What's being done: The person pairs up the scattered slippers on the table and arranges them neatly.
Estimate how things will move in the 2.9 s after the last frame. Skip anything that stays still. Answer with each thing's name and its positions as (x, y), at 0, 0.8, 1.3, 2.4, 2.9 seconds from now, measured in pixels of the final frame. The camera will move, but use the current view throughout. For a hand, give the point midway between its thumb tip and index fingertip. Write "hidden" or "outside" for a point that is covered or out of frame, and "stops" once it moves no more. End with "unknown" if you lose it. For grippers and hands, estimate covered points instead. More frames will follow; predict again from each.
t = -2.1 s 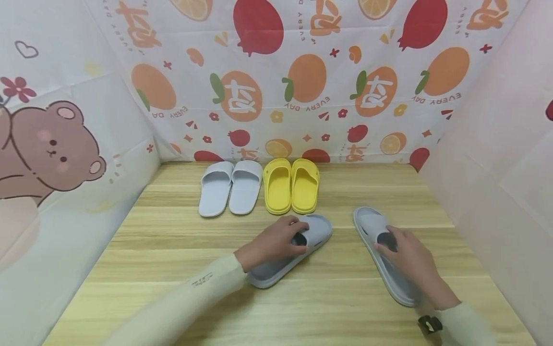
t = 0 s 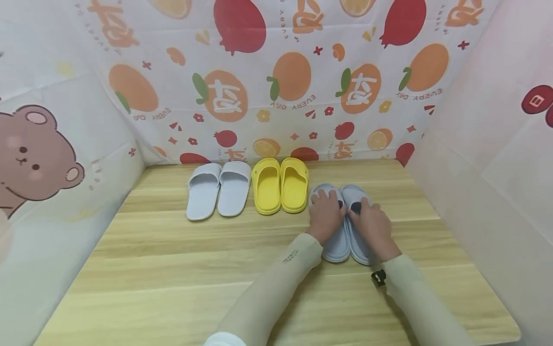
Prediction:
gray slipper: (330, 222) (327, 203) (327, 196) (326, 187) (326, 187)
gray slipper: (359, 223) (356, 205) (355, 197) (353, 187) (352, 187)
left hand: (324, 203) (322, 187) (321, 180) (318, 170) (319, 170)
right hand: (344, 207) (340, 191) (339, 183) (338, 174) (337, 172)

